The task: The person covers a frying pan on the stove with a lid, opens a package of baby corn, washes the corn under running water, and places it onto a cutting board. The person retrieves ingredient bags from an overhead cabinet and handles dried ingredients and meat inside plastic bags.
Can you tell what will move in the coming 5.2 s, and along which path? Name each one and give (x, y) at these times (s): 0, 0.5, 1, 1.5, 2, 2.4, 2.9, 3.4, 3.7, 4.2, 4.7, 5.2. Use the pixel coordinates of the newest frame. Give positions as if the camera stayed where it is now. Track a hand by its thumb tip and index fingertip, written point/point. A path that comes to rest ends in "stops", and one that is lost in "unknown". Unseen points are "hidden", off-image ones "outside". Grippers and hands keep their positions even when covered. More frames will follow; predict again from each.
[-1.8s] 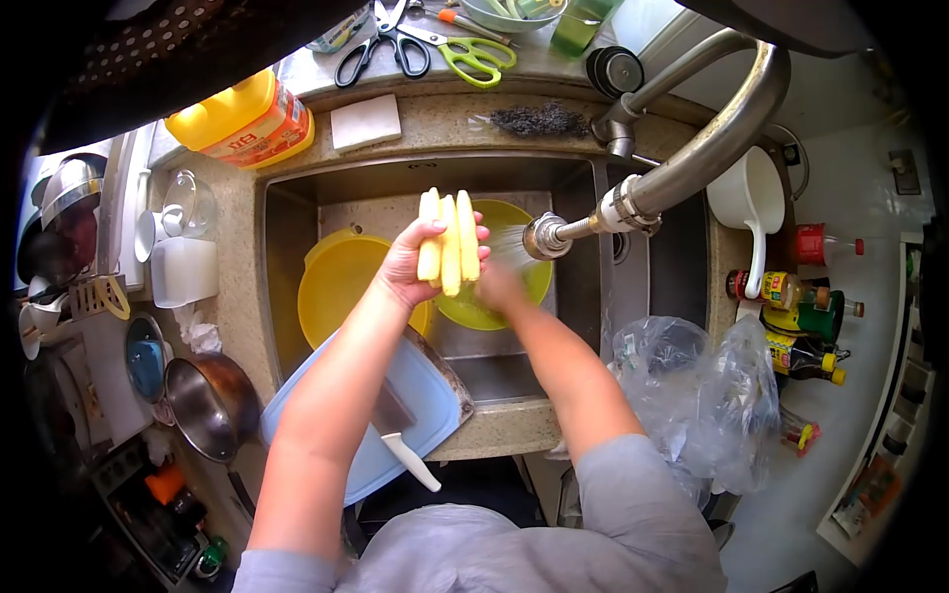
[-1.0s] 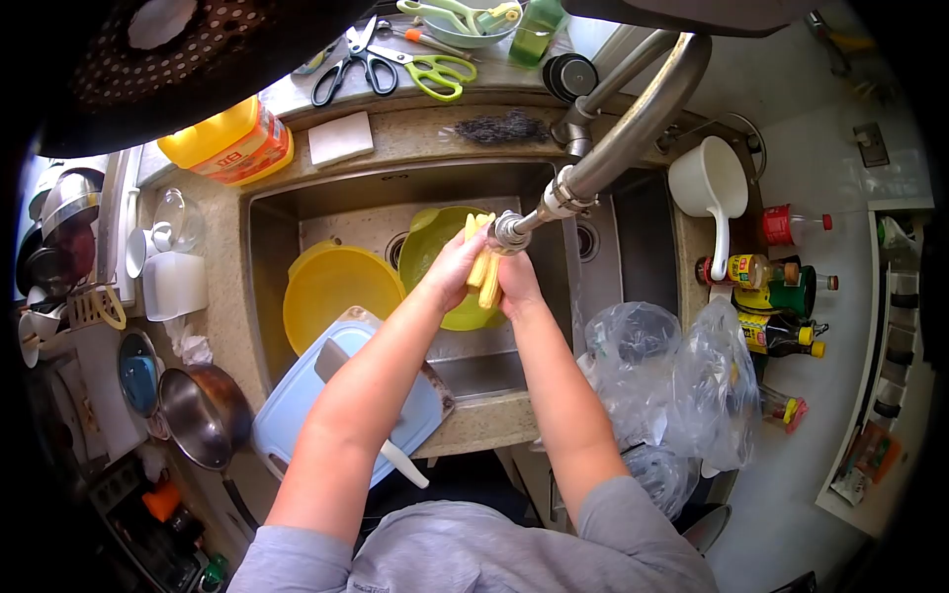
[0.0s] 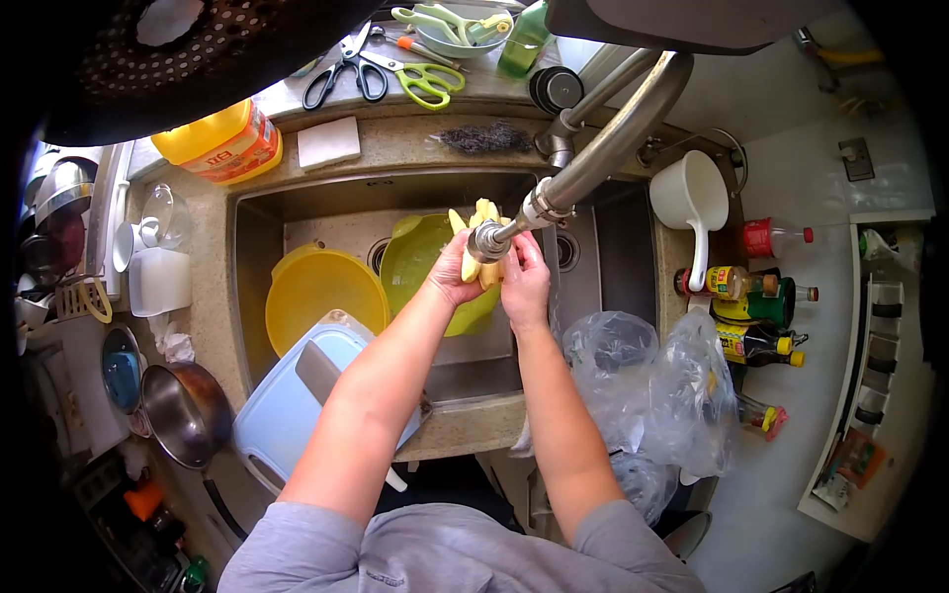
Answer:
bunch of baby corn: (480, 246) (464, 271) (426, 309) (457, 306) (466, 296) (477, 295) (480, 294) (478, 294) (486, 290) (475, 286) (463, 272) (455, 271)
left hand: (474, 225)/(499, 224) (449, 254)/(489, 244) (396, 292)/(458, 271) (475, 309)/(476, 279) (462, 284)/(464, 264) (468, 281)/(474, 272) (461, 289)/(448, 280) (446, 260)/(459, 262) (478, 245)/(487, 248) (464, 249)/(498, 246) (452, 243)/(486, 243) (462, 254)/(457, 241)
right hand: (507, 242)/(511, 232) (559, 166)/(573, 168) (501, 279)/(512, 267) (486, 288)/(474, 273) (479, 271)/(465, 264) (492, 280)/(475, 262) (480, 280)/(479, 264) (485, 276)/(469, 262) (476, 273)/(480, 254) (472, 276)/(508, 239) (561, 198)/(592, 164) (467, 248)/(465, 241)

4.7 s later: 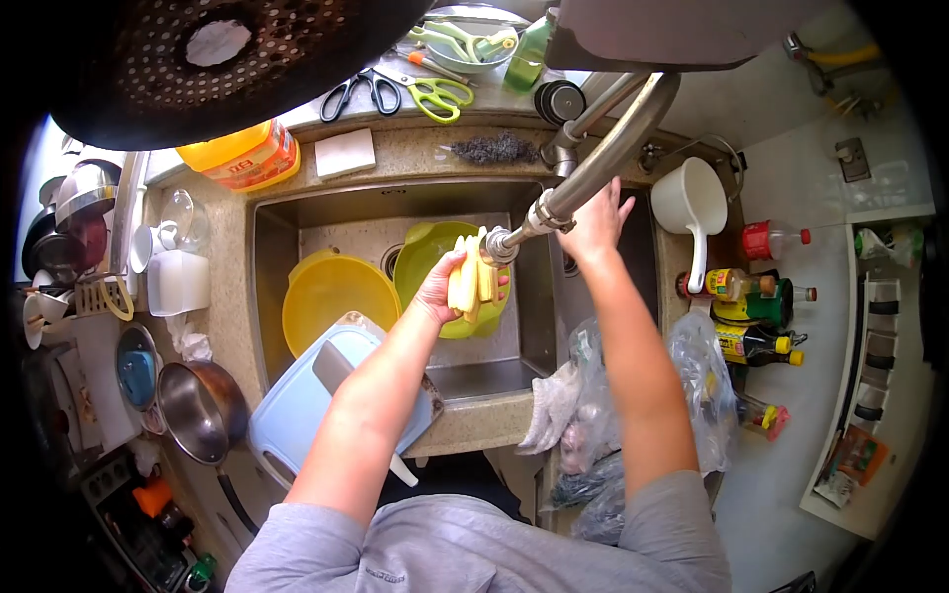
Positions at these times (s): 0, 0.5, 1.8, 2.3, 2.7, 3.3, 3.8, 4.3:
bunch of baby corn: (473, 276) (466, 275) (468, 270) (492, 270) (483, 271) (470, 345) (451, 351) (412, 362)
left hand: (463, 249)/(495, 249) (472, 259)/(467, 247) (472, 254)/(465, 250) (482, 225)/(506, 239) (467, 235)/(479, 246) (474, 325)/(488, 330) (463, 340)/(475, 326) (422, 336)/(429, 329)
right hand: (564, 206)/(594, 174) (476, 254)/(474, 247) (473, 253)/(474, 241) (498, 258)/(496, 246) (473, 258)/(478, 242) (458, 335)/(459, 321) (435, 394)/(480, 326) (392, 419)/(422, 341)

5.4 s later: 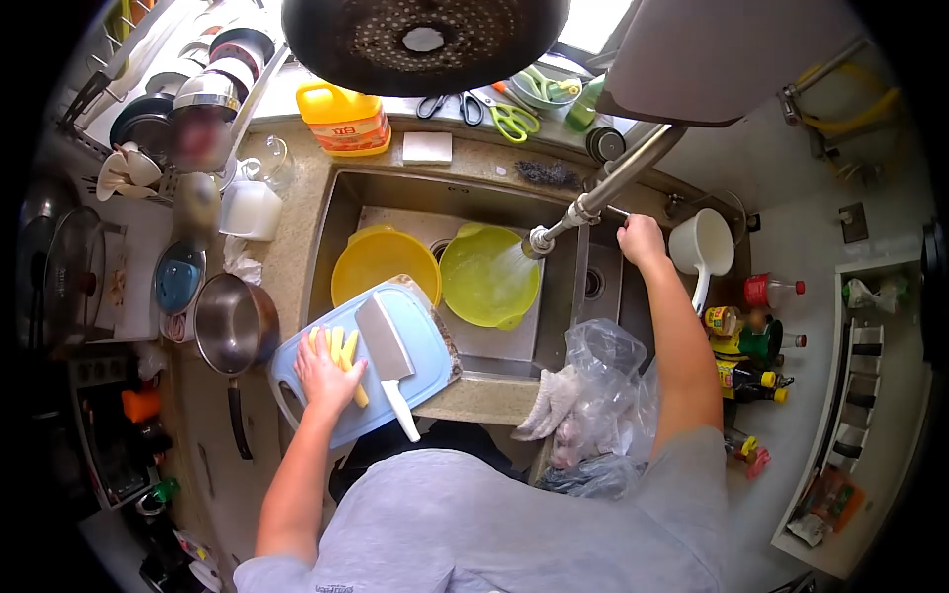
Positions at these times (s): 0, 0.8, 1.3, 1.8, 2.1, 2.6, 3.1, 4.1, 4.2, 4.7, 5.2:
left hand: (360, 365)/(319, 329) (373, 368)/(316, 323) (401, 377)/(388, 339) (360, 419)/(356, 387) (389, 537)/(394, 509) (362, 589)/(373, 580) (372, 525)/(377, 516) outside outside unknown
right hand: (623, 226)/(629, 225) (601, 257)/(605, 254) (506, 338)/(522, 330) (495, 356)/(509, 338) (474, 426)/(468, 405) outside (299, 590)/(290, 583) outside outside unknown

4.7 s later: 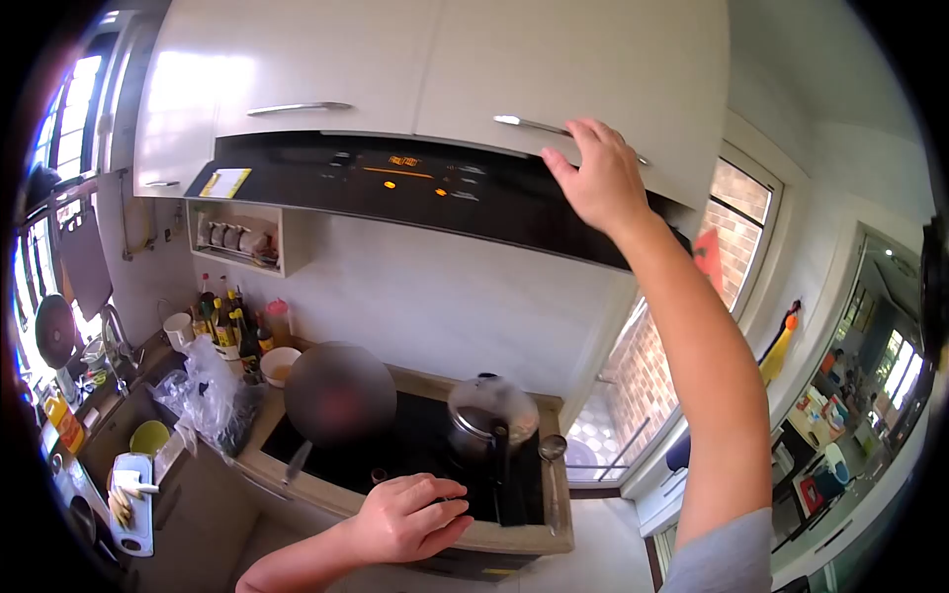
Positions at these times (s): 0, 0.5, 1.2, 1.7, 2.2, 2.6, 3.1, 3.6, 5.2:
cream cabinet door with metal handle: (571, 82) (768, 89) (831, 146) (831, 146) (831, 146) (831, 146) (831, 146) (831, 146) hidden
cream cabinet door with metal handle: (319, 62) (319, 62) (319, 62) (356, 5) (346, 8) (214, 44) (133, 83) (130, 93) hidden
left hand: (463, 517)/(463, 507) (381, 350)/(375, 327) (466, 120)/(459, 98) (296, 126)/(304, 102) (293, 110)/(291, 98) (208, 113)/(209, 98) (158, 136)/(161, 126) (155, 136)/(157, 122) (322, 184)/(321, 173)
right hand: (550, 151)/(572, 126) (729, 169)/(717, 158) (690, 269)/(710, 251) (639, 89)/(646, 55) (660, 76)/(657, 76) (653, 81)/(657, 67) (660, 96)/(675, 69) (648, 96)/(662, 68) (564, 444)/(574, 438)

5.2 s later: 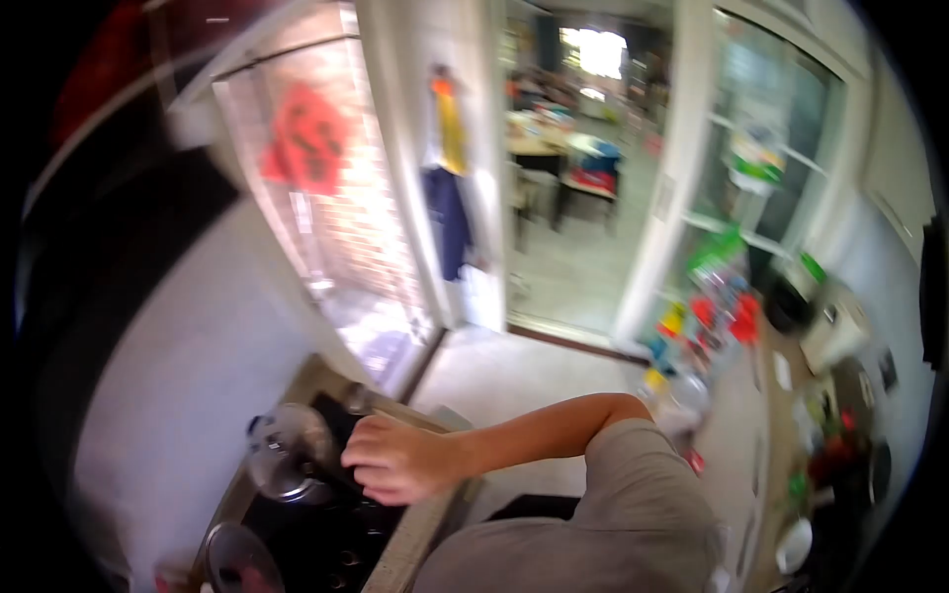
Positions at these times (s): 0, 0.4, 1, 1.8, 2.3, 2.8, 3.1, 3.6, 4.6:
large clear zip bag with green top: (719, 267) (719, 267) (719, 267) (724, 271) (731, 284) (728, 283) stops
red and white packet of dried ingredients: hidden hidden hidden (724, 251) (736, 256) (678, 223) (654, 229) (663, 250) (707, 350)

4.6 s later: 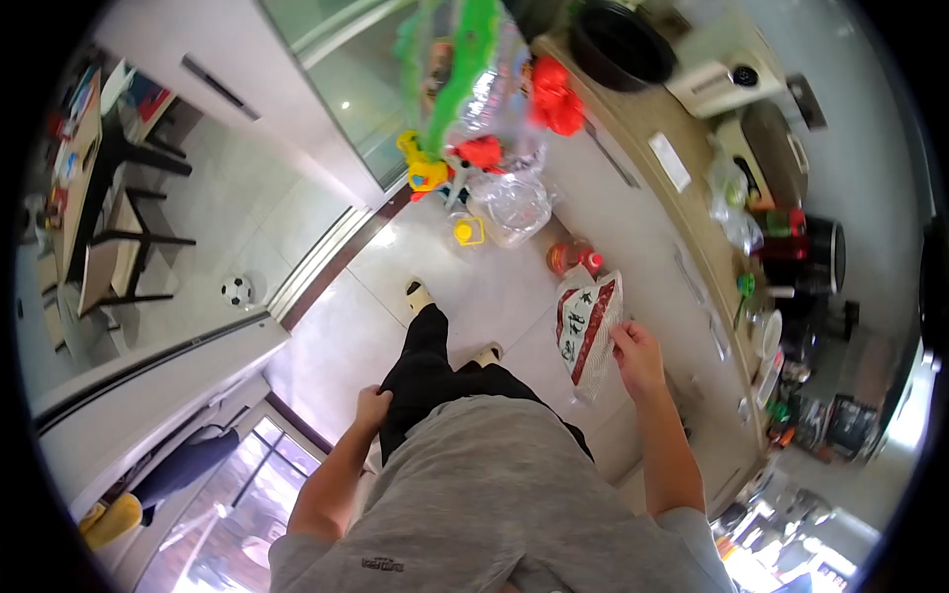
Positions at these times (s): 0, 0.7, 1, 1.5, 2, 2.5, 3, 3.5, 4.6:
red and white packet of dried ingredients: (587, 329) (602, 377) (569, 347) (515, 303) (500, 296) (502, 293) (501, 294) (498, 298) (492, 293)
plastic-wrapped round foil plates: (515, 203) (515, 203) (515, 203) (521, 204) (513, 196) (538, 184) (531, 198) (530, 217) (530, 217)
small clear plastic bag of ingredients: hidden hidden (478, 181) (478, 181) (478, 181) (478, 181) (478, 181) (478, 181) (519, 185)
left hand: (391, 386)/(389, 398) (580, 393)/(575, 390) (550, 358)/(550, 338) (510, 305)/(502, 303) (497, 303)/(487, 302) (499, 303)/(489, 301) (499, 304)/(490, 302) (499, 310)/(490, 308) (491, 307)/(486, 304)
right hand: (610, 329)/(607, 331) (604, 416)/(593, 415) (540, 422)/(539, 429) (524, 226)/(530, 233) (507, 212)/(518, 215) (550, 192)/(548, 193) (540, 215)/(542, 217) (489, 216)/(499, 197) (540, 180)/(532, 174)

